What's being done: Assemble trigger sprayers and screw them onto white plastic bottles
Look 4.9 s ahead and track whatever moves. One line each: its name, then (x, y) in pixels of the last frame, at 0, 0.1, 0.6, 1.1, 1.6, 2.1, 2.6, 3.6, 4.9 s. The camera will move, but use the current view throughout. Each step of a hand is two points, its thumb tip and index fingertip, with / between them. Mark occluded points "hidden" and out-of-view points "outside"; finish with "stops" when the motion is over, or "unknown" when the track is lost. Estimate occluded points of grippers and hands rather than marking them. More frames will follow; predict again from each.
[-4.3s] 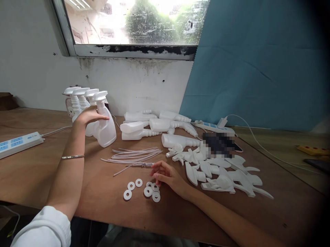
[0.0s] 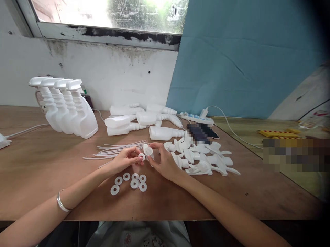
white trigger sprayer head: (149, 151) (148, 155) (148, 163) (146, 165) (146, 164) (146, 164) (146, 164) (146, 165) (143, 165)
left hand: (145, 158)/(141, 158) (145, 158)/(140, 159) (146, 161)/(137, 163) (143, 169)/(141, 163) (143, 166)/(142, 163) (143, 166)/(142, 163) (143, 165)/(142, 162) (141, 169)/(145, 162) (120, 145)/(118, 148)
right hand: (151, 156)/(151, 146) (149, 159)/(149, 148) (146, 165)/(144, 156) (146, 168)/(145, 164) (146, 168)/(145, 165) (146, 167)/(145, 164) (145, 166)/(143, 163) (145, 168)/(145, 160) (145, 168)/(144, 166)

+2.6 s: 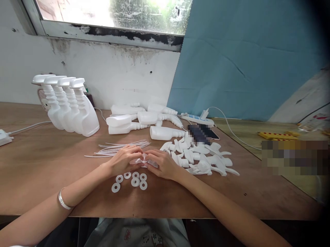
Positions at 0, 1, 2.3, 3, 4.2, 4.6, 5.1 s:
thin white dip tube: hidden hidden hidden (117, 116) (136, 118) (138, 119) (136, 125)
left hand: (144, 164)/(143, 161) (142, 167)/(146, 161) (121, 144)/(119, 147) (136, 140)/(132, 138) (145, 153)/(144, 150) (146, 155)/(145, 155) (145, 156)/(142, 156)
right hand: (146, 165)/(145, 162) (145, 167)/(146, 159) (146, 166)/(145, 164) (145, 166)/(144, 155) (144, 166)/(143, 155) (142, 170)/(142, 155) (142, 170)/(142, 154)

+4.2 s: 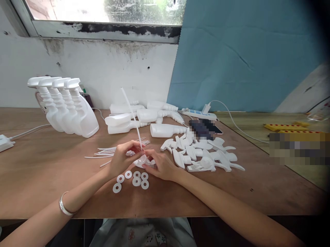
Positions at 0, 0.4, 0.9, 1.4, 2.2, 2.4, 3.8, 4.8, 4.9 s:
white plastic bottle body: (119, 119) (119, 119) (119, 119) (119, 119) (119, 119) (119, 119) (65, 108) (79, 121) (86, 124)
white trigger sprayer head: (143, 162) (144, 163) (143, 163) (144, 163) (145, 159) (147, 159) (167, 142) (182, 133) (183, 133)
thin white dip tube: (133, 117) (136, 118) (134, 123) (136, 122) (114, 124) (118, 128) (135, 110) (147, 123) (148, 126)
left hand: (144, 153)/(143, 150) (145, 154)/(144, 154) (144, 155)/(141, 156) (144, 156)/(142, 157) (139, 149)/(136, 144) (123, 130)/(114, 117) (29, 122)/(44, 112) (36, 122)/(55, 113) (45, 119)/(63, 113)
right hand: (144, 165)/(143, 154) (142, 169)/(142, 154) (142, 169)/(142, 154) (142, 169)/(143, 154) (147, 155)/(148, 147) (148, 155)/(149, 148) (164, 137)/(173, 131) (179, 128)/(184, 126) (179, 128)/(183, 127)

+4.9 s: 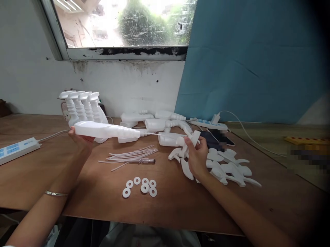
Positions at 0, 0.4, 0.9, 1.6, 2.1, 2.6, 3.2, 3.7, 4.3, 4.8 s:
white plastic bottle body: (104, 130) (128, 136) (130, 142) (132, 140) (138, 136) (130, 146) (132, 140) (131, 143) (127, 143) (126, 143)
white trigger sprayer head: (191, 142) (181, 148) (171, 161) (174, 156) (174, 156) (164, 171) (174, 153) (173, 153) (171, 157) (167, 161)
left hand: (73, 126)/(86, 121) (100, 128)/(111, 125) (104, 131)/(115, 129) (115, 132)/(116, 128) (116, 135)/(117, 130) (116, 134)/(116, 132) (115, 139)/(117, 130) (119, 143)/(116, 130) (113, 138)/(104, 134) (112, 140)/(100, 136)
right hand: (186, 138)/(191, 136) (168, 151)/(178, 142) (165, 160)/(164, 155) (163, 157)/(166, 152) (165, 157)/(168, 150) (161, 167)/(157, 164) (162, 155)/(163, 150) (162, 158)/(163, 154) (159, 161)/(161, 155) (163, 152)/(158, 161)

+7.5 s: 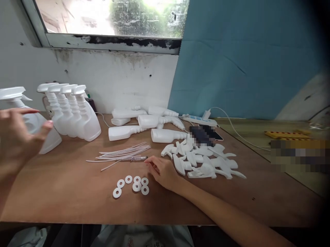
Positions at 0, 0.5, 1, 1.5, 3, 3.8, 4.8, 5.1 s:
white trigger sprayer head: (168, 150) (168, 151) (157, 148) (137, 164) (139, 167) stops
white ring washer: (128, 179) (129, 179) (132, 172) (136, 159) hidden hidden hidden hidden
right hand: (150, 164)/(146, 163) (172, 154)/(168, 153) (165, 154)/(160, 154) (145, 172)/(141, 173) (145, 170)/(141, 167) (144, 174)/(141, 170) (143, 171)/(141, 171) (143, 172)/(141, 168)

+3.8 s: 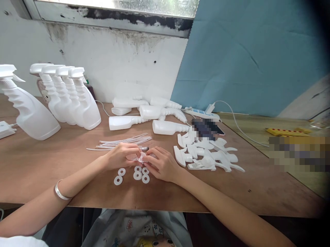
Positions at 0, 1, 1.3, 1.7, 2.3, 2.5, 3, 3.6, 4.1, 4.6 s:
thin white dip tube: hidden hidden hidden hidden hidden hidden hidden (125, 142) (129, 145) (130, 147)
left hand: (142, 165)/(140, 160) (142, 165)/(140, 163) (142, 164)/(140, 159) (143, 165)/(142, 159) (141, 160)/(144, 157) (142, 160)/(143, 159) (130, 143)/(130, 144) (128, 147)/(126, 149) (131, 149)/(130, 150) (129, 149)/(128, 152)
right hand: (146, 163)/(142, 160) (145, 161)/(142, 161) (145, 162)/(142, 157) (145, 163)/(144, 154) stops

